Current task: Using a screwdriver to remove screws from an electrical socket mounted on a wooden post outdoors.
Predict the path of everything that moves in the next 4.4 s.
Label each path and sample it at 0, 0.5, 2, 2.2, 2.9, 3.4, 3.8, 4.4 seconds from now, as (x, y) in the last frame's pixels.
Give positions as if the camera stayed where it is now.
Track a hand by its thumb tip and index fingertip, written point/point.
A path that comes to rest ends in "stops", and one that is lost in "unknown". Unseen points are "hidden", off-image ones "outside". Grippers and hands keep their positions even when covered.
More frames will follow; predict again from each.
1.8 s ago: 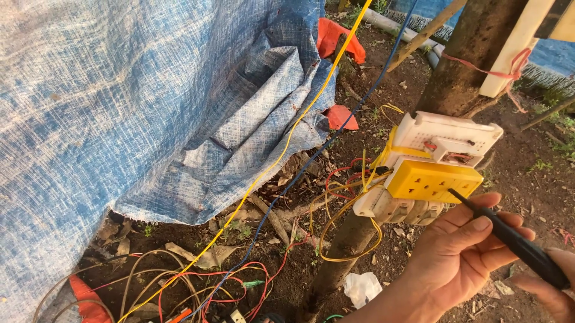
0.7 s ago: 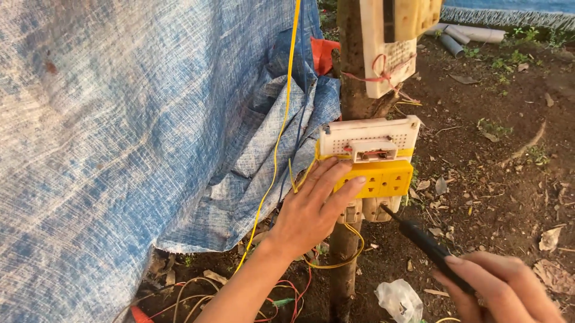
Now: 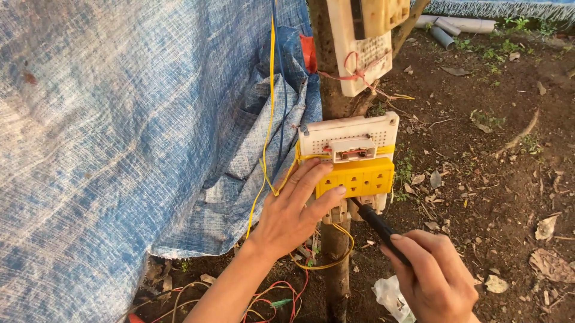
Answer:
black screwdriver: (382, 230) (375, 231) (372, 232) (372, 231) (420, 227) (414, 224) (410, 225) (404, 222)
left hand: (324, 193)/(341, 191) (337, 196)/(349, 189) (338, 200)/(358, 189) (331, 195)/(345, 186) (370, 222)/(366, 220) (396, 217)/(400, 208) (394, 216)/(403, 211) (397, 224)/(402, 209)
right hand: (386, 246)/(396, 237) (373, 239)/(378, 224) (368, 240)/(375, 227) (369, 240)/(377, 226) (424, 246)/(444, 233) (418, 242)/(439, 229) (413, 234)/(436, 228) (400, 246)/(416, 221)

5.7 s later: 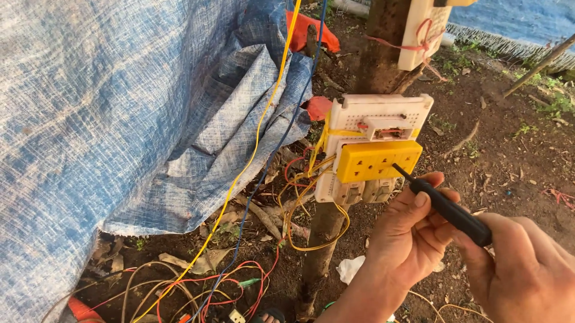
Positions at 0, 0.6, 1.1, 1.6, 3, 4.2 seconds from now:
right hand: (456, 230)/(479, 221) (452, 226)/(473, 208) (456, 227)/(474, 209) (459, 234)/(473, 217) (458, 244)/(486, 211) (458, 232)/(490, 223)

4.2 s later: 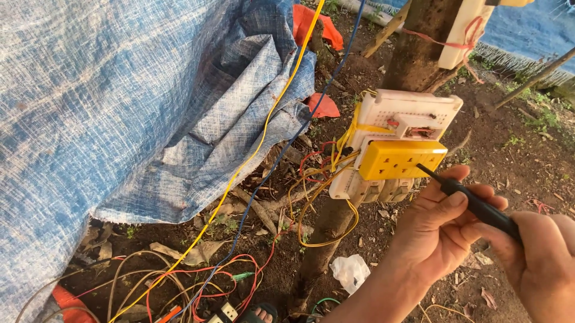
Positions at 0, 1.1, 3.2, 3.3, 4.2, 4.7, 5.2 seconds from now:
right hand: (482, 233)/(512, 225) (491, 232)/(513, 218) (496, 239)/(517, 207) (499, 238)/(518, 205) (479, 228)/(482, 209) (500, 207)/(500, 206) unknown

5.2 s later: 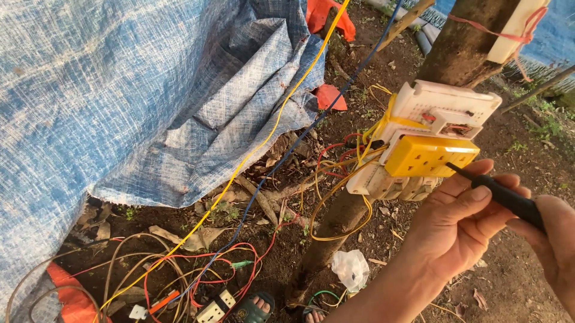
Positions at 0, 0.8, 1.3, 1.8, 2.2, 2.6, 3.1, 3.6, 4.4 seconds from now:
black screwdriver: (503, 196) (545, 204) (543, 204) (538, 211) (530, 207) (537, 213) (530, 210) (529, 207) (536, 211)
left hand: (487, 196)/(488, 168) (479, 198)/(512, 185) (530, 220)/(549, 212) (539, 202)/(539, 202) (526, 195)/(514, 198) (532, 193)/(531, 195) (516, 196)/(515, 196) (505, 197)/(513, 201) (519, 199)/(529, 199)

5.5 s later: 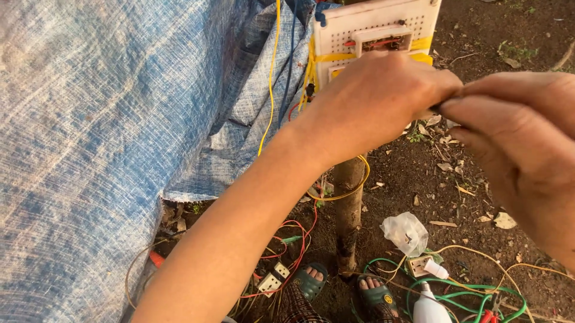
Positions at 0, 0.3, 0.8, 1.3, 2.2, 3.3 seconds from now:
black screwdriver: (437, 108) (446, 102) (447, 97) (455, 103) (452, 110) (464, 109)
left hand: (427, 102)/(440, 102) (429, 114)/(434, 88) (410, 94)/(443, 41) (341, 127)/(339, 120) (423, 114)/(441, 97) (437, 114)/(444, 82)
right hand: (453, 123)/(457, 99) (467, 125)/(486, 84) (454, 107)/(467, 89) (465, 113)/(450, 99) (469, 126)/(502, 118) (479, 132)/(500, 132)

